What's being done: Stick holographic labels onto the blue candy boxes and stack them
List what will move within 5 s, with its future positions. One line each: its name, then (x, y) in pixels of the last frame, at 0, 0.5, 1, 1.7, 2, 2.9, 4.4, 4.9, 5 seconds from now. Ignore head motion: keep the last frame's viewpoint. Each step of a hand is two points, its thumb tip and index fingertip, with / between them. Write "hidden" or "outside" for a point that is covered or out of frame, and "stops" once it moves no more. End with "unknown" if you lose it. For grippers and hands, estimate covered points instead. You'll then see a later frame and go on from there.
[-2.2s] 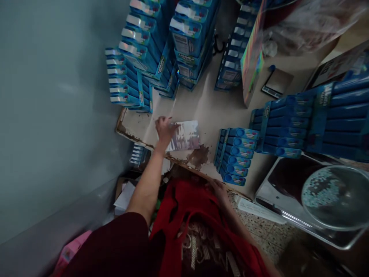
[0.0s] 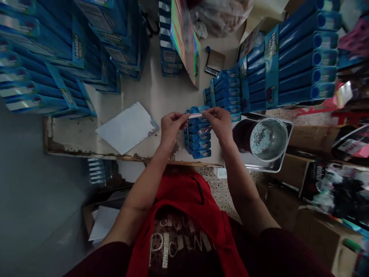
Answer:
sheet of holographic labels: (127, 128) (127, 128) (127, 128) (127, 128) (127, 128) (127, 128) (136, 139) (140, 143) (142, 143)
left hand: (191, 113)/(185, 118) (189, 107)/(183, 113) (187, 109)/(180, 115) (192, 121)/(185, 125) (191, 120)/(185, 124) unknown
right hand: (202, 112)/(204, 116) (200, 108)/(202, 111) (206, 100)/(211, 106) (201, 119)/(210, 113) (202, 116)/(211, 112) (201, 117)/(213, 113) (133, 138)/(135, 138) (136, 138)/(135, 136) (137, 139)/(136, 138)

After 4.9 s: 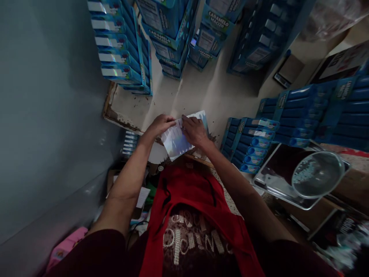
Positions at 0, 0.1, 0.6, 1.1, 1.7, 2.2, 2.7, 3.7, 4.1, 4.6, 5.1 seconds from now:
sheet of holographic labels: (184, 135) (184, 136) (190, 126) (188, 120) (188, 120) (188, 120) (188, 120) (188, 120) (188, 120) (188, 120) (188, 126)
small holographic label: hidden hidden hidden hidden (253, 149) (252, 141) (253, 142) (256, 142) stops
left hand: (176, 124)/(176, 127) (176, 124)/(176, 127) (176, 119)/(176, 118) (211, 144)/(206, 141) (251, 145)/(240, 147) (252, 139)/(241, 141) (241, 136)/(233, 136) (250, 155)/(240, 155) (245, 150)/(235, 150) (225, 134)/(219, 132) (187, 115)/(186, 113)
right hand: (183, 130)/(181, 127) (183, 131)/(181, 129) (191, 137)/(192, 139) (220, 155)/(219, 157) (263, 148)/(259, 151) (259, 141)/(258, 144) (268, 140)/(275, 147) (264, 151)/(272, 152) (258, 150)/(267, 150) (265, 151)/(274, 150) (203, 121)/(198, 113)

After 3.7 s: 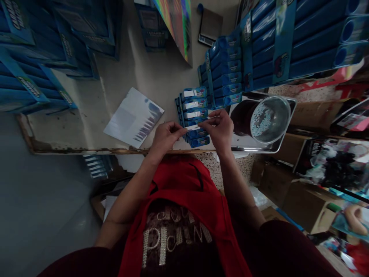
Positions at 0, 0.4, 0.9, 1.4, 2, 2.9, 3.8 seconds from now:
sheet of holographic labels: (134, 118) (134, 118) (134, 118) (135, 124) (134, 137) (126, 127) (126, 127)
left hand: (188, 129)/(182, 133) (188, 125)/(181, 129) (170, 117)/(164, 118) (126, 113)/(124, 112) (125, 121)/(124, 120) (150, 137)/(153, 135) (186, 133)/(182, 137)
right hand: (199, 121)/(208, 118) (199, 120)/(206, 118) (203, 119)/(213, 115) (138, 114)/(131, 107) (135, 126)/(128, 119) (157, 146)/(164, 147) (198, 130)/(200, 134)

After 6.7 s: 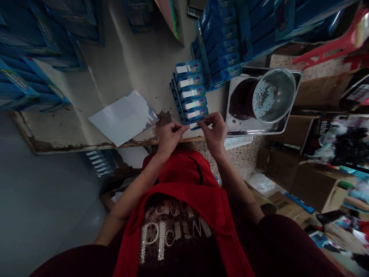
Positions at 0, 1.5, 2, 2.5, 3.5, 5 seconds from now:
banded pack of blue candy boxes: (191, 94) (161, 87) (130, 53) (130, 50) stops
sheet of holographic labels: (123, 119) (123, 119) (124, 118) (129, 126) (129, 130) (124, 119)
small holographic label: (182, 69) (141, 48) (102, 27) stops
small holographic label: (186, 82) (148, 67) (114, 39) stops
small holographic label: (189, 94) (154, 80) (125, 51) stops
small holographic label: (191, 105) (159, 93) (134, 62) stops
small holographic label: (193, 115) (164, 105) (144, 72) (142, 70) stops
small holographic label: (194, 125) (168, 116) (151, 81) (149, 78) stops
left hand: (191, 124)/(184, 130) (153, 87)/(155, 85) (128, 84)/(123, 81) (127, 104)/(125, 102) (128, 111)/(129, 109) (122, 105)/(123, 102)
right hand: (200, 120)/(206, 120) (167, 86)/(167, 75) (140, 54)/(140, 46) (135, 100)/(127, 95) (138, 109)/(129, 102) (144, 120)/(149, 119)

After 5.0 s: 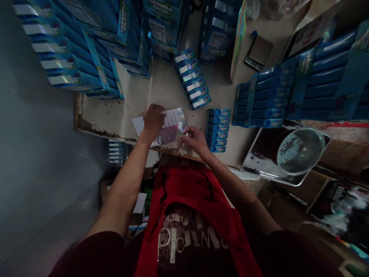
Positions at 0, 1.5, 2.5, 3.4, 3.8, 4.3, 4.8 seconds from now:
left hand: (165, 115)/(166, 112) (213, 109)/(209, 112) (216, 116)/(212, 120) (210, 120)/(208, 122) (209, 119)/(207, 121) (214, 117)/(210, 121) (205, 119)/(203, 120)
right hand: (179, 135)/(183, 135) (222, 112)/(221, 114) (232, 104)/(237, 116) (224, 118)/(231, 121) (224, 116)/(231, 119) (223, 116)/(232, 117) (228, 119)/(230, 119)

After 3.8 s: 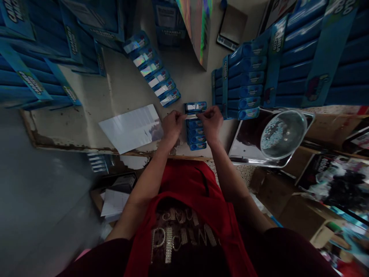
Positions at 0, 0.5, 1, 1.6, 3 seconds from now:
sheet of holographic labels: (131, 129) (131, 129) (131, 129) (136, 137) (143, 140)
left hand: (184, 115)/(182, 118) (189, 112)/(186, 117) (181, 116)/(179, 117) (154, 121)/(149, 120) (154, 122)/(153, 122)
right hand: (198, 111)/(206, 114) (198, 111)/(208, 110) (204, 113)/(207, 112) (159, 124)/(155, 115) (169, 133)/(166, 131)

